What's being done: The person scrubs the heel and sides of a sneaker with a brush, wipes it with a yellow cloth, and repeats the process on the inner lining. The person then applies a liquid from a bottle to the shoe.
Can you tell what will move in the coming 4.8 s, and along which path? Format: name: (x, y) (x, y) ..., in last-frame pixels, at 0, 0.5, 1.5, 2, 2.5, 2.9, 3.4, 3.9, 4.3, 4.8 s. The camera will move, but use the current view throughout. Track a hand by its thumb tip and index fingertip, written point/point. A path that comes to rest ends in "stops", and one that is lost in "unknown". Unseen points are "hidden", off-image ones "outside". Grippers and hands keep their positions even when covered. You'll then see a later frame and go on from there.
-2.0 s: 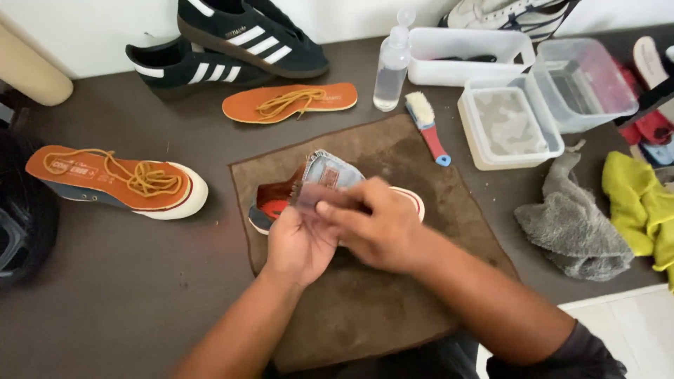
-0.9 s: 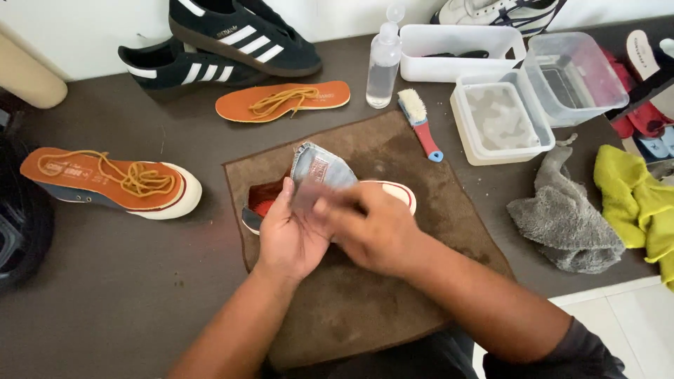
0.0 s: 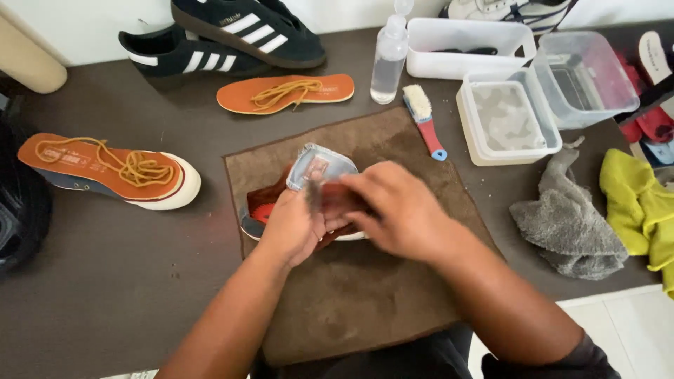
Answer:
blue denim sneaker with brown lining and red footbed: (316, 195) (323, 195) (324, 206) (326, 205) (324, 211) (328, 209) (328, 211) (325, 212) (329, 211) (330, 207)
wooden brush with dark bristles: (332, 200) (327, 220) (366, 208) (356, 216) (346, 199) (393, 179) (382, 221) (362, 243) (389, 212) (384, 212)
left hand: (318, 169)/(342, 174) (316, 168)/(339, 169) (320, 167)/(345, 180) (321, 173)/(343, 178) (325, 176)/(347, 182) (360, 214)/(351, 192) (351, 210)/(342, 225) (352, 208)/(348, 222) (350, 205)/(351, 218) (353, 215)/(346, 194)
right hand: (351, 204)/(345, 170) (346, 216)/(330, 191) (375, 219)/(357, 205) (373, 222)/(357, 211) (367, 208)/(349, 196) (408, 196)/(402, 156) (398, 221)/(368, 213) (387, 233)/(360, 222) (402, 218)/(380, 209) (404, 219)/(382, 214)

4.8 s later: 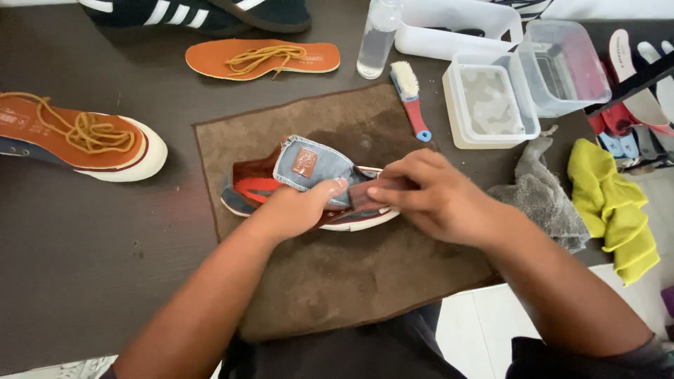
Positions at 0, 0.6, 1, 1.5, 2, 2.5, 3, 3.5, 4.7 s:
wooden brush with dark bristles: (374, 193) (381, 195) (379, 185) (395, 178) (382, 178) (372, 190) (384, 168) (400, 165) (371, 184)
left hand: (342, 195)/(332, 173) (340, 182)/(342, 168) (337, 185)/(341, 172) (341, 188)/(338, 168) (342, 188)/(342, 171) (343, 191)/(343, 176) (342, 187)/(343, 169) (340, 190)/(344, 171) (352, 184)/(348, 170)
right hand: (394, 200)/(373, 195) (398, 199)/(381, 195) (402, 190)/(383, 188) (401, 185)/(386, 180) (394, 183)/(380, 178) (390, 202)/(376, 193) (391, 188)/(379, 177) (397, 183)/(390, 173) (366, 206)/(365, 179)

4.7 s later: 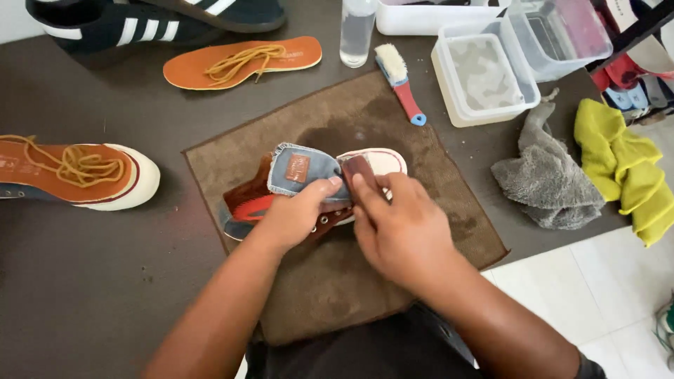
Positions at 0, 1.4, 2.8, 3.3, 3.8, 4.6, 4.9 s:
wooden brush with dark bristles: (362, 179) (386, 145) (386, 169) (362, 173) (368, 147) (430, 146) (385, 110)
left hand: (345, 179)/(341, 164) (357, 173)/(348, 158) (341, 178)/(338, 155) (343, 182)/(339, 160) (347, 174)/(341, 161) (345, 184)/(331, 176) (332, 186)/(331, 172)
right hand: (361, 201)/(355, 174) (382, 173)/(375, 150) (384, 186)/(377, 163) (364, 194)/(358, 168) (372, 181)/(365, 157) (453, 139)/(442, 126) (415, 103)/(404, 98)

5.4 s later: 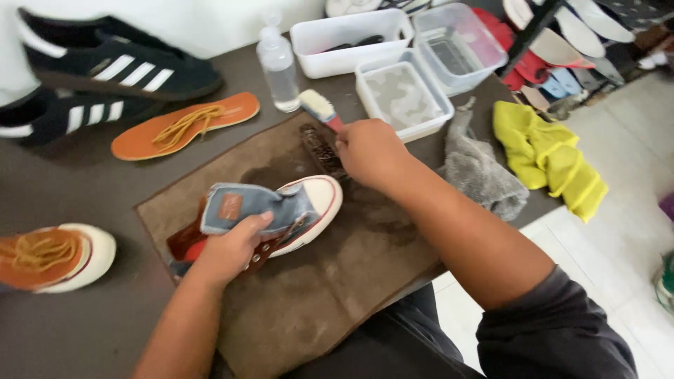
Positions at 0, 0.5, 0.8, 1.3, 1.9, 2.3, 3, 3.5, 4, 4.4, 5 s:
blue denim sneaker with brown lining and red footbed: (263, 219) (261, 219) (260, 214) (252, 225) (257, 224) (253, 222) (253, 220) (254, 218) (250, 224) (253, 224) (248, 233)
yellow cloth: (548, 155) (520, 132) (531, 133) (290, 181) (314, 182) (308, 189) (320, 191) (327, 190) (341, 196) (472, 157) (523, 151)
left hand: (273, 221)/(276, 200) (259, 210)/(253, 203) (264, 210)/(258, 204) (269, 211)/(278, 196) (274, 214)/(275, 195) (272, 212)/(272, 189) (267, 204)/(270, 183) (267, 200)/(268, 181) (279, 203)/(275, 187) (265, 204)/(272, 194) (317, 222)/(313, 208)
right hand: (342, 145)/(341, 143) (516, 152)/(530, 113) (548, 142)/(546, 123) (338, 206)/(326, 167) (287, 181)/(304, 187) (302, 203)/(285, 158) (315, 206)/(298, 175) (316, 198)/(318, 200) (298, 218)/(299, 209) (509, 160)/(500, 154) (519, 152)/(512, 143)

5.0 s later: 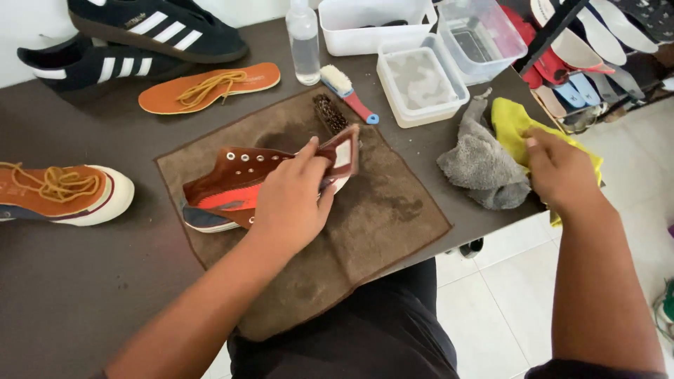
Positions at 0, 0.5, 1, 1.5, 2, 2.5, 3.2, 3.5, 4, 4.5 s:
blue denim sneaker with brown lining and red footbed: (263, 187) (269, 183) (266, 181) (268, 158) (293, 156) (287, 156) (284, 162) (285, 162) (268, 168) (268, 161)
wooden brush with dark bristles: (332, 116) (332, 116) (327, 118) (341, 136) (371, 146) (374, 170) (328, 177) (261, 221) (253, 253) (275, 214)
left hand: (330, 184)/(327, 171) (318, 208)/(311, 209) (290, 219)/(280, 192) (254, 200)/(251, 178) (256, 161)/(265, 143) (280, 220)/(278, 227) (240, 225)/(243, 202) (233, 234)/(248, 210) (221, 233)/(249, 207) (221, 235)/(248, 206)
right hand: (533, 141)/(527, 134) (414, 125)/(417, 107) (330, 131)/(354, 133) (339, 161)/(354, 143) (367, 162)/(376, 132) (364, 176)/(363, 149) (306, 198)/(309, 164) (241, 238)/(221, 200) (224, 297)/(229, 223) (249, 251)/(237, 183)

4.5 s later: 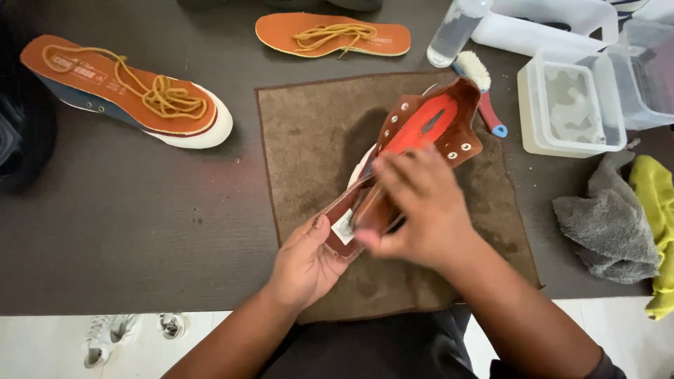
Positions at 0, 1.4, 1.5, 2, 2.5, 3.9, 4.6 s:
blue denim sneaker with brown lining and red footbed: (400, 153) (401, 160) (406, 148) (398, 156) (402, 162) (419, 144) (414, 161)
wooden brush with dark bristles: (377, 208) (356, 246) (381, 201) (362, 235) (343, 251) (398, 186) (358, 245)
left hand: (324, 216)/(356, 193) (320, 207)/(351, 202) (326, 207)/(364, 193) (321, 207)/(356, 196) (320, 205)/(363, 196) (341, 219)/(371, 180) (332, 213)/(360, 197)
right hand: (351, 245)/(367, 170) (338, 274)/(339, 212) (354, 234)/(360, 182) (342, 266)/(348, 201) (338, 263)/(337, 209) (363, 218)/(379, 169) (343, 260)/(356, 204)

